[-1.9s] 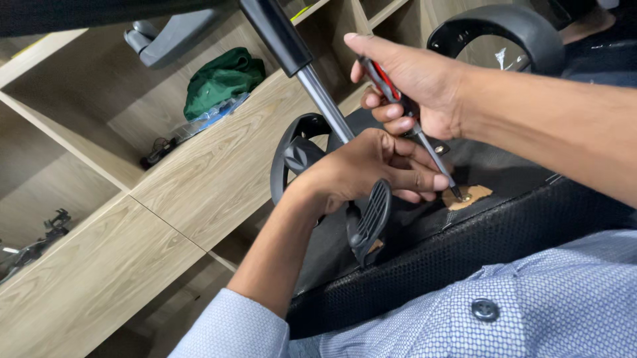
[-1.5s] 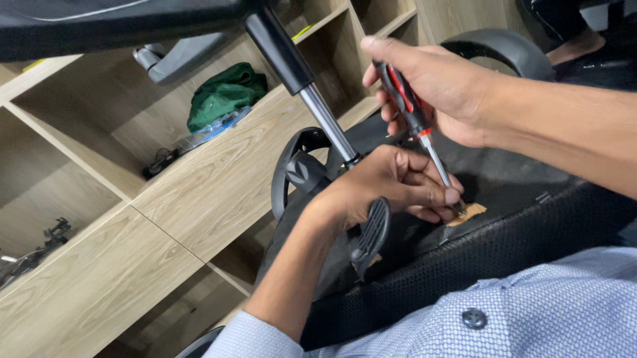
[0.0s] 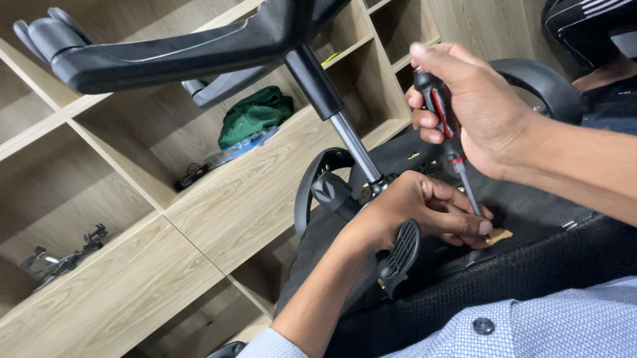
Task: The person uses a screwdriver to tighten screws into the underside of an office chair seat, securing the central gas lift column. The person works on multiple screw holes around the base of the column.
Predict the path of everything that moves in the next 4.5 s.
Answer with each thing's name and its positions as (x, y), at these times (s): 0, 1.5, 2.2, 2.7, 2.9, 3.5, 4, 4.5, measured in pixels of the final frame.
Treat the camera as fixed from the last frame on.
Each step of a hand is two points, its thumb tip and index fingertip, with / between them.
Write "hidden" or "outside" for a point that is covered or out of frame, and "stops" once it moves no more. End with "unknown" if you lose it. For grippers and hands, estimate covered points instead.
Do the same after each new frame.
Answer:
red and black screwdriver: (450, 145) (443, 160) (448, 153) (450, 146) (448, 139) (441, 136) (449, 137) (447, 148)
small brass screw: hidden (497, 246) (478, 244) (493, 235) (488, 232) (496, 233) (504, 224) hidden
left hand: (480, 227)/(481, 224) (491, 235)/(493, 229) (451, 250)/(419, 274) (448, 239)/(431, 250) (437, 225)/(417, 241) (460, 222)/(429, 254) (442, 181)/(447, 182) (492, 231)/(491, 223)
right hand: (418, 55)/(414, 70) (397, 90)/(392, 95) (417, 84)/(416, 85) (408, 75)/(406, 79) (410, 62)/(407, 70) (399, 65)/(395, 70) (404, 61)/(395, 73) (399, 75)/(401, 72)

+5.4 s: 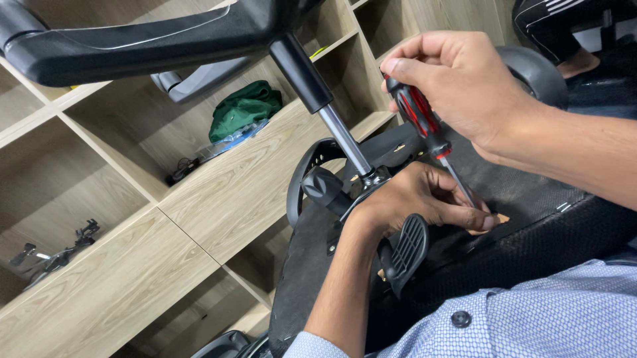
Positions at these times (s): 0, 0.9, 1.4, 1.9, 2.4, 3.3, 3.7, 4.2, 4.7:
right hand: (390, 62)/(381, 72) (375, 79)/(384, 73) (375, 83)/(381, 81) (383, 71)/(381, 77) (392, 69)/(389, 60) (383, 72)/(390, 74) (387, 73)/(384, 71) (386, 69)/(396, 67) (376, 78)/(385, 76)

